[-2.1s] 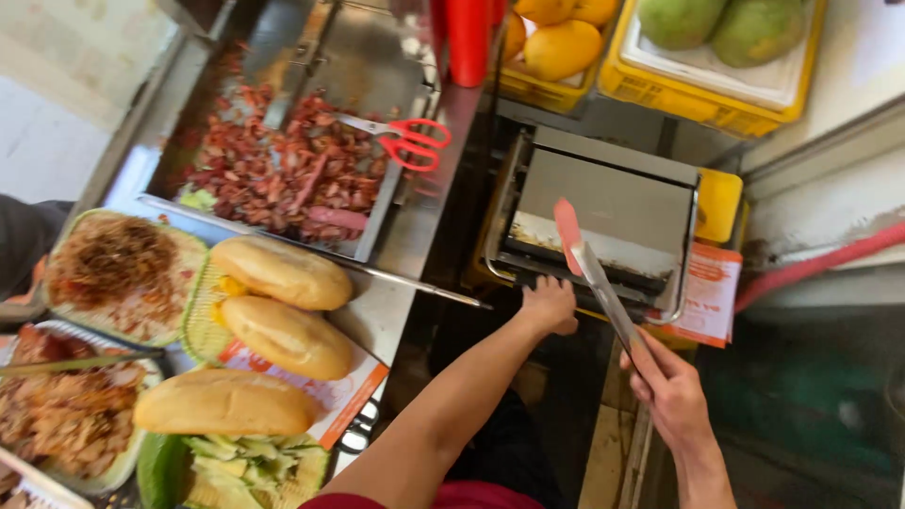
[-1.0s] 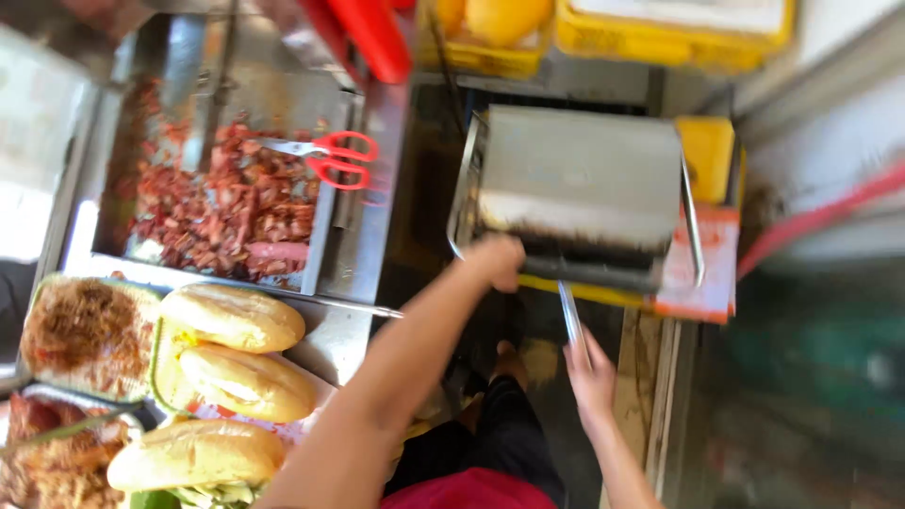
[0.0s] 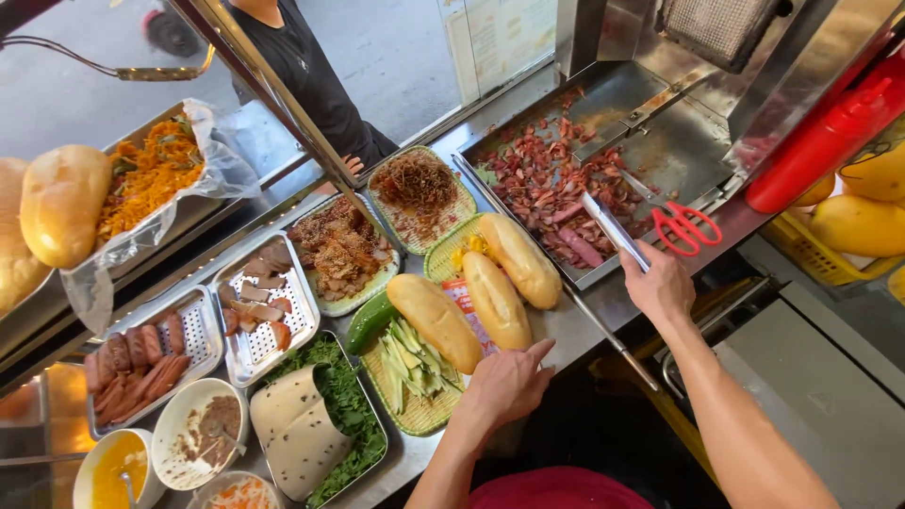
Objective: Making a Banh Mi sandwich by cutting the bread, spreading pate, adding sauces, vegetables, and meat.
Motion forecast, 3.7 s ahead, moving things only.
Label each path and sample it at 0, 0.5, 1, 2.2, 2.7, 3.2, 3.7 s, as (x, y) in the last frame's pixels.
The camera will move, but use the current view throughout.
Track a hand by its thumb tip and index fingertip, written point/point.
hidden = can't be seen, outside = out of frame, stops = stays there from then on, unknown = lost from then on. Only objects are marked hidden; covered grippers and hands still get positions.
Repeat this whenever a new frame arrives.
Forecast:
metal tongs: (617, 233) (838, 368) outside (867, 471) (622, 256) (635, 261) (879, 483)
pink sausage piece: (568, 212) (795, 286) (753, 478) hidden hidden hidden hidden
pink sausage piece: (580, 247) (580, 247) (580, 247) (580, 247) (577, 236) (585, 228) (840, 397)
steel sandwich press lid: (806, 403) (857, 408) outside (841, 410) (784, 365) (784, 365) (855, 339)
left hand: (553, 375)/(552, 345) (749, 457)/(740, 427) (779, 400)/(775, 385) (741, 455)/(731, 445) (473, 304)/(484, 329) (560, 325)/(571, 340) (746, 428)/(744, 416)
right hand: (624, 252)/(631, 246) (836, 422)/(853, 403) outside (836, 501)/(856, 484) (638, 282)/(650, 262) (648, 284)/(659, 270) outside

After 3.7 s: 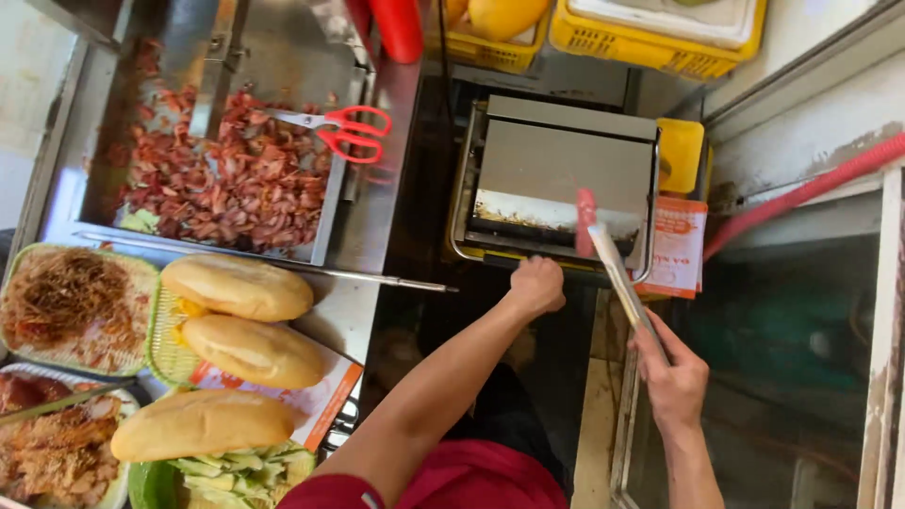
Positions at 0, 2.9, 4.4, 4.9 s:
metal tongs: (625, 294) (179, 174) (152, 150) (141, 154)
steel sandwich press lid: (563, 187) (479, 233) stops
right hand: (636, 335)/(641, 313) (241, 175)/(219, 156) (219, 154)/(186, 136) (213, 158)/(175, 140)

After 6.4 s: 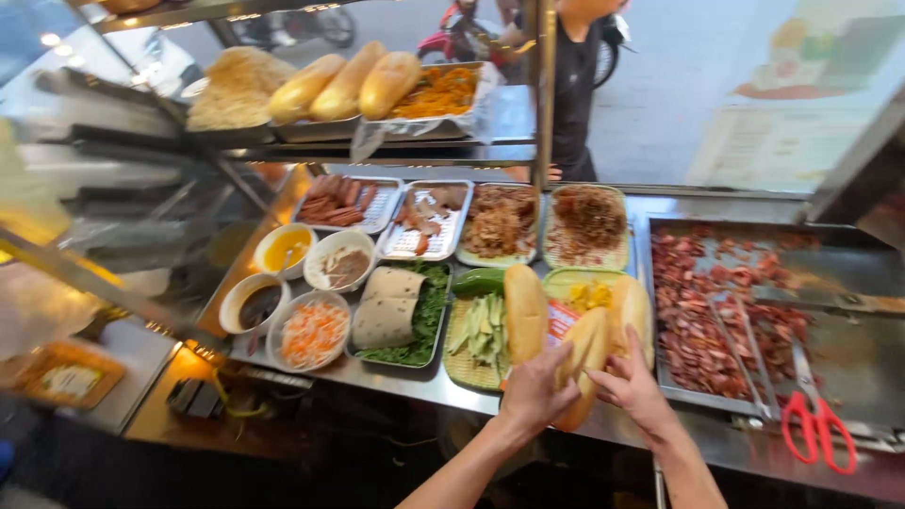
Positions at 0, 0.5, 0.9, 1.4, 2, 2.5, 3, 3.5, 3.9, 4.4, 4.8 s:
slit baguette roll: (581, 368) (583, 377) (641, 373) (676, 391) (712, 381) (516, 345) (139, 332) (15, 322) (47, 297) (64, 290) (57, 276)
metal butter spoon: (281, 267) (281, 267) (281, 267) (281, 267) (281, 267) (281, 267) (281, 267) (260, 271) (255, 271) (259, 270) (199, 315)
left hand: (570, 378)/(562, 341) (551, 389)/(555, 351) (610, 407)/(619, 360) (628, 419)/(637, 364) (674, 421)/(702, 390) (553, 393)/(528, 336) (267, 371)/(229, 334) (171, 376)/(126, 346) (186, 352)/(145, 323) (198, 344)/(158, 311) (203, 331)/(151, 297)
right hand: (591, 371)/(627, 327) (624, 387)/(651, 322) (650, 394)/(647, 358) (670, 417)/(683, 354) (696, 397)/(713, 344) (550, 352)/(564, 300) (282, 316)/(286, 284) (233, 278)/(239, 270) (238, 266)/(246, 265) (268, 258)/(264, 263) (222, 322)/(213, 314)

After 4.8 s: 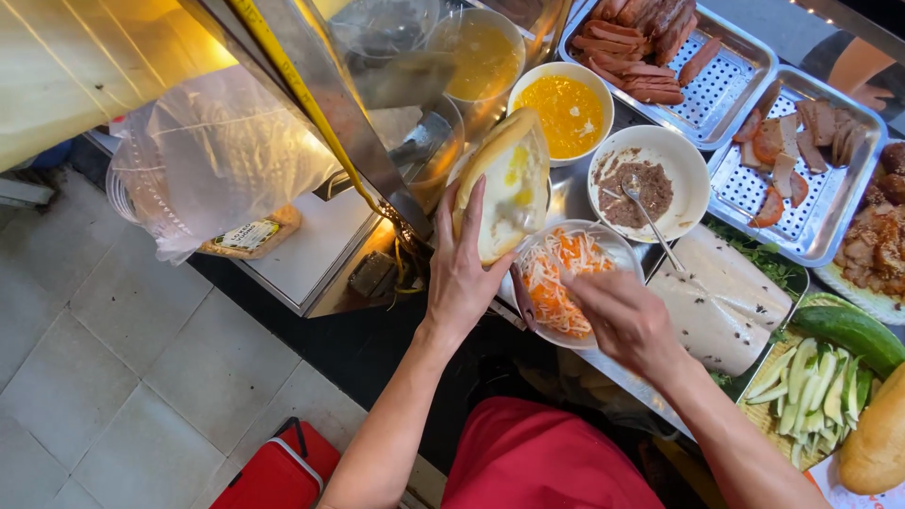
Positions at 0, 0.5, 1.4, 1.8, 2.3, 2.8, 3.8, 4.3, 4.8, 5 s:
slit baguette roll: (502, 187) (530, 191) (517, 181) (530, 191) (556, 187) (562, 187) (615, 181) (575, 186) (567, 192) (573, 180)
metal butter spoon: (554, 257) (593, 240) (652, 242) (641, 151) (641, 151) hidden hidden hidden hidden hidden
metal pate spoon: (651, 226) (651, 226) (651, 226) (663, 229) (680, 226) (657, 237) (682, 240) (709, 209) (649, 231) (656, 232)
left hand: (514, 257)/(477, 176) (531, 268)/(503, 185) (515, 253)/(495, 185) (538, 262)/(496, 178) (552, 259)/(527, 176) (554, 257)/(541, 172) (586, 264)/(593, 172) (551, 259)/(565, 179) (554, 260)/(546, 173) (561, 251)/(554, 163)
right hand: (583, 287)/(573, 266) (639, 264)/(627, 254) (631, 270)/(624, 253) (663, 257)/(712, 220) (700, 239)/(698, 230) (711, 249)/(690, 246) (740, 253)/(723, 243) (753, 219)/(735, 214) (687, 243)/(673, 239) (712, 257)/(690, 249)

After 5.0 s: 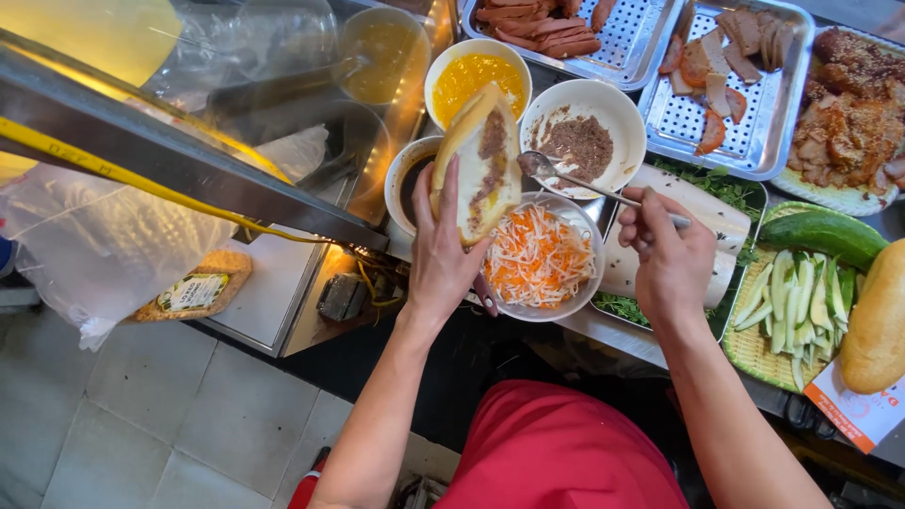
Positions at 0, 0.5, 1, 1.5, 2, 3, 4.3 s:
slit baguette roll: (478, 164) (505, 123) (494, 143) (816, 290) outside outside outside
metal pate spoon: (591, 188) (571, 220) (625, 179) hidden hidden hidden hidden
left hand: (493, 236)/(449, 154) (516, 215)/(477, 143) (516, 231)/(457, 154) (769, 372)/(783, 261) outside outside outside
right hand: (646, 200)/(625, 197) (624, 271)/(614, 256) (656, 186)/(649, 177) outside outside outside outside

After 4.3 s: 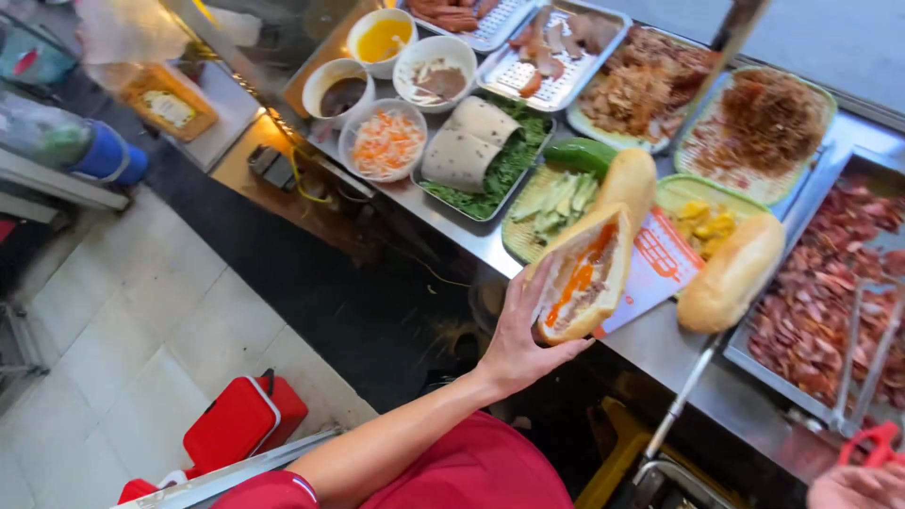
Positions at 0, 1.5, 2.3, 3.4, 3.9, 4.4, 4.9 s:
slit baguette roll: (584, 274) (77, 178) outside (28, 134) (33, 106) (38, 80) (29, 64)
curled sticky flypaper sheet: (468, 144) (150, 38) outside outside outside outside outside
left hand: (586, 350)/(551, 255) (120, 198)/(56, 190) (4, 186)/outside (45, 155)/(6, 140) unknown
right hand: outside/(897, 422) (258, 36)/(263, 30) (42, 5)/outside outside outside outside outside

